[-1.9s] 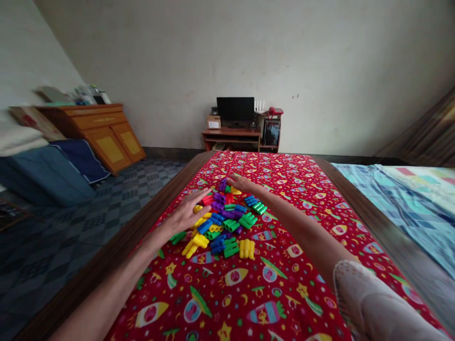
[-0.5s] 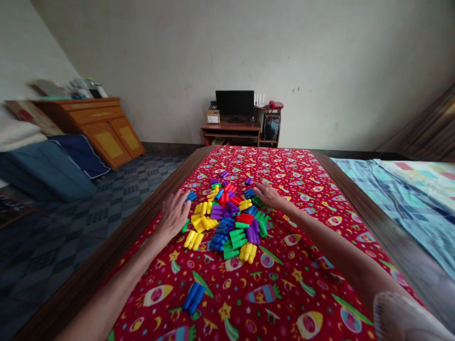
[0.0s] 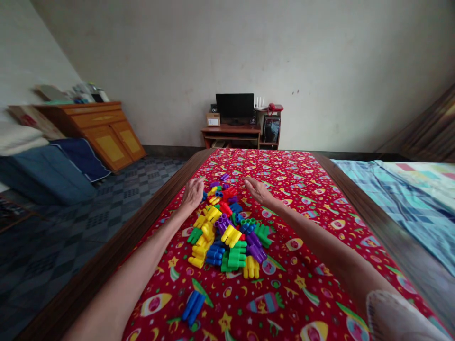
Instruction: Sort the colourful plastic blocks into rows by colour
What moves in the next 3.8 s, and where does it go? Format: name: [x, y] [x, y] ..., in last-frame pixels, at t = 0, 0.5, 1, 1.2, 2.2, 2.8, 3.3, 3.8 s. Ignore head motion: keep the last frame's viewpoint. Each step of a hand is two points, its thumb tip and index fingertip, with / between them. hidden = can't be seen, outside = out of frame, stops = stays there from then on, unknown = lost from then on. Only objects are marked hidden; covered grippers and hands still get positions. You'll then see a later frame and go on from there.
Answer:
pile of colourful plastic blocks: [227, 232] [227, 236] [215, 230] [205, 225] [213, 231] [231, 248] [241, 252] [244, 244]
blue plastic block: [193, 307] [193, 307] [192, 272] [192, 262] [190, 267] [187, 276] [193, 274] [193, 274]
left hand: [204, 182]/[208, 180] [233, 185]/[235, 191] [218, 274]/[234, 257] [207, 239]/[211, 218] unknown
right hand: [244, 183]/[239, 182] [234, 195]/[231, 200] [237, 272]/[229, 230] [224, 244]/[220, 210] [216, 183]/[214, 185] [249, 204]/[248, 208] [270, 294]/[253, 261] [257, 262]/[247, 248]

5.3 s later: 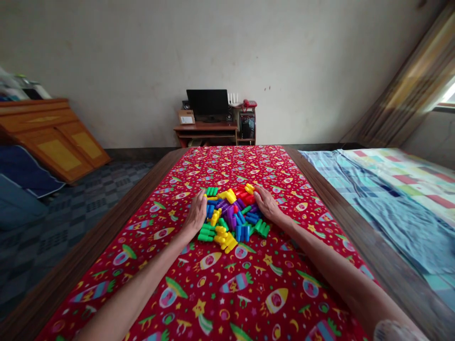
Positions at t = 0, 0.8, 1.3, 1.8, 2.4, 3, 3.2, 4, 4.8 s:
red plastic block: hidden [258, 190] [271, 174] [268, 173] stops
red plastic block: hidden hidden hidden hidden hidden hidden [236, 196] [235, 182] [280, 173]
right hand: [254, 193]/[253, 188] [262, 196]/[259, 195] [270, 177]/[267, 175] [255, 172]/[252, 166] [269, 165]/[271, 166] [277, 175]/[275, 177] unknown

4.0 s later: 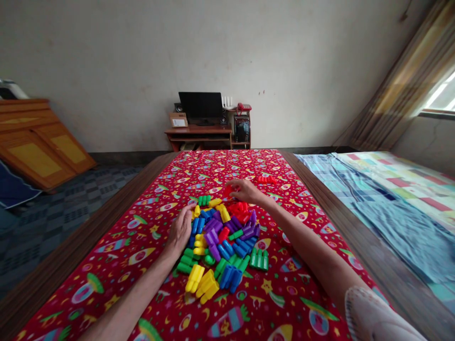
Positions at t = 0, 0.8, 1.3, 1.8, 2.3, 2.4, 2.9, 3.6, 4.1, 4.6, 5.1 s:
red plastic block: [229, 191] [278, 180] stops
red plastic block: hidden [234, 208] [234, 208] [248, 180] [283, 194] [282, 194] [294, 178] [290, 179] stops
yellow plastic block: [245, 198] [245, 198] [245, 198] [245, 198] [245, 198] [245, 198] [245, 198] [245, 198] [245, 198] [254, 193] [260, 190]
right hand: [233, 193]/[226, 186] [281, 177]/[282, 181] [249, 191]/[242, 190] [251, 180]/[249, 184] [277, 193]/[279, 193] [278, 192]/[280, 189] [290, 185]/[291, 181] [290, 183]/[288, 184] [269, 180]/[264, 176] [257, 191]/[253, 191] [261, 195]/[258, 188]

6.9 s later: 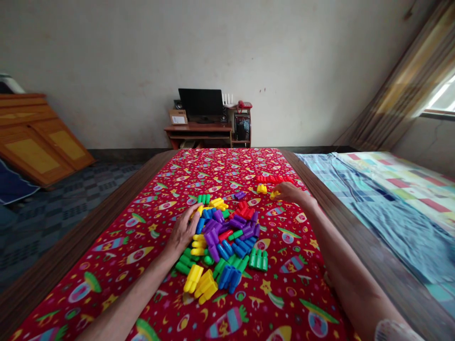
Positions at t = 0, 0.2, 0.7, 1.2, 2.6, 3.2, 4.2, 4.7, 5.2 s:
yellow plastic block: [217, 202] [217, 202] [217, 202] [218, 196] [280, 190] stops
yellow plastic block: [223, 207] [223, 207] [223, 207] [223, 207] [223, 207] [224, 204] [291, 192] [288, 191] [287, 192]
left hand: [198, 212]/[202, 205] [198, 212]/[202, 206] [199, 212]/[203, 206] [204, 215]/[211, 208] [203, 215]/[210, 208] [204, 217]/[212, 209] stops
right hand: [275, 199]/[272, 194] [274, 193]/[269, 188] [251, 190]/[245, 186] [219, 201]/[222, 206] [283, 192]/[282, 188] [233, 212]/[219, 209] [296, 189]/[293, 190] [291, 187]/[290, 187] [264, 205]/[259, 200]

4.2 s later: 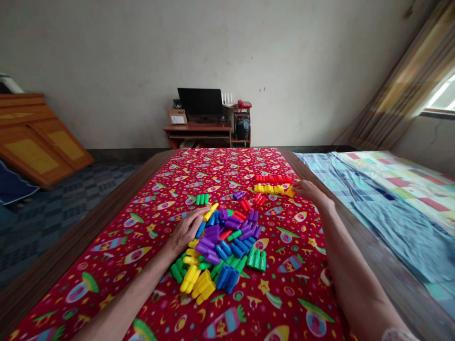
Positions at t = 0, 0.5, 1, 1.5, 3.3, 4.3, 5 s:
red plastic block: [259, 200] [259, 200] [259, 203] [259, 206] hidden [273, 176] [273, 176]
red plastic block: [245, 205] [245, 205] [245, 205] [245, 205] [245, 205] [248, 208] [264, 214]
right hand: [295, 189]/[292, 190] [290, 187]/[289, 186] [263, 204]/[257, 200] [260, 208]/[259, 200] unknown

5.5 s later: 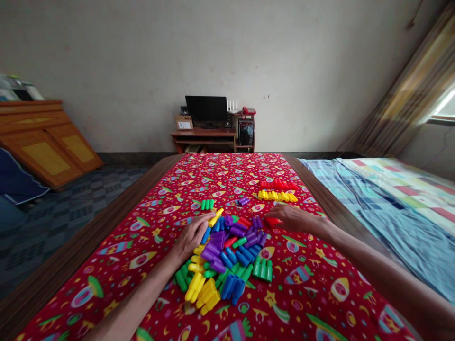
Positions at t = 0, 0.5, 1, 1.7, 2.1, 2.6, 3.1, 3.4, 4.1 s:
red plastic block: [273, 222] [270, 182] stops
red plastic block: [245, 223] [245, 223] [245, 223] [251, 218] [259, 211] [273, 179] stops
right hand: [274, 222]/[266, 221] [271, 185]/[264, 179] [249, 209]/[242, 208] [258, 225]/[256, 220] [259, 213]/[254, 206] [271, 181]/[265, 174] [271, 178]/[267, 171] [248, 209]/[239, 202] [243, 226]/[237, 224]

